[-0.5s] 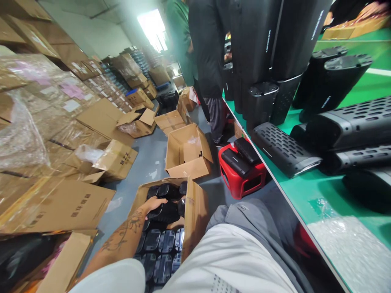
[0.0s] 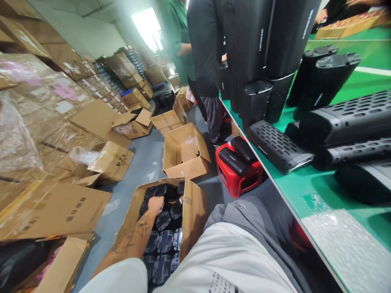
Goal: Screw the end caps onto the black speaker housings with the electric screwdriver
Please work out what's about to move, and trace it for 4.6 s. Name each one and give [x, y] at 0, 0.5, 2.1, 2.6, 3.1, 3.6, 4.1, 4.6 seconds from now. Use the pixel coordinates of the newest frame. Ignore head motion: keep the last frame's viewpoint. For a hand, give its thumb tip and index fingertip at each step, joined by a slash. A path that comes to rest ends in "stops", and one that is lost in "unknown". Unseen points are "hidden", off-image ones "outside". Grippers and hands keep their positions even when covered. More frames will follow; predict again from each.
black perforated speaker housing: hidden outside outside outside hidden [360, 269] [350, 249] [341, 248]

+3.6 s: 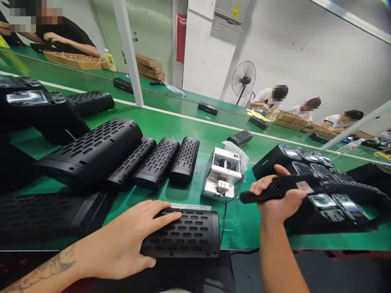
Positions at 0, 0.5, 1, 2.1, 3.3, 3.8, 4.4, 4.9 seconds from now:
black electric screwdriver: [281, 187] [241, 175] [253, 185] [241, 239] [248, 184] [250, 183] [247, 188] [193, 251]
black perforated speaker housing: [180, 233] [175, 225] [175, 226] [179, 226] [176, 227] [175, 227] [178, 225] [182, 221]
left hand: [144, 253]/[179, 216] [151, 235]/[162, 203] [148, 241]/[146, 201] [151, 243]/[148, 203] [153, 246]/[142, 209] [153, 244]/[142, 208] [155, 246]/[143, 207] [158, 249]/[144, 208]
right hand: [312, 197]/[277, 171] [252, 175]/[236, 170] [275, 196]/[242, 175] [242, 244]/[218, 239] [259, 192]/[243, 176] [262, 187]/[246, 172] [269, 197]/[244, 179] outside/[181, 238]

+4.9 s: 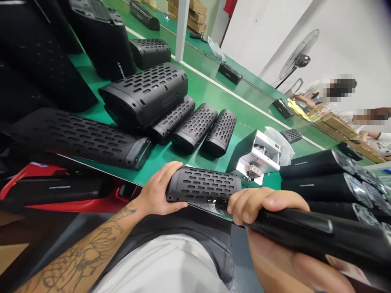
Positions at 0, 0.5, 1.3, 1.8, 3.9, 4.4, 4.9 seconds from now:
black electric screwdriver: [305, 230] [279, 220] [332, 182] [302, 172] [219, 202] [277, 179] [313, 166]
black perforated speaker housing: [203, 186] [204, 186] [204, 188] [205, 188] [194, 188] [206, 204] [202, 196]
left hand: [186, 201]/[181, 164] [186, 202]/[182, 163] [185, 201]/[182, 165] [184, 201]/[180, 163] [189, 209]/[184, 164] [180, 233]/[185, 217] unknown
right hand: outside/[269, 209] [278, 218]/[240, 206] outside/[326, 167] [331, 177]/[292, 164] [193, 254]/[181, 212] unknown

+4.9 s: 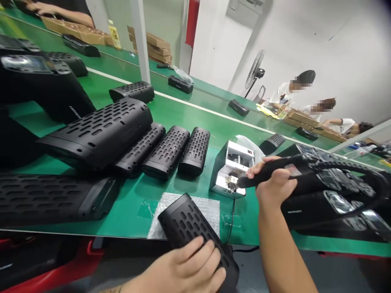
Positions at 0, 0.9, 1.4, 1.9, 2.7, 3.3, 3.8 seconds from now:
black electric screwdriver: [272, 171] [293, 232] [264, 225] [259, 224] [264, 178] [238, 243] hidden
black perforated speaker housing: [186, 226] [176, 211] [176, 212] [177, 211] [185, 211] [188, 211] [188, 212]
right hand: [288, 169]/[265, 164] [353, 287]/[265, 217] [288, 272]/[239, 221] [290, 290]/[234, 226] [280, 178]/[257, 171] outside/[209, 230] unknown

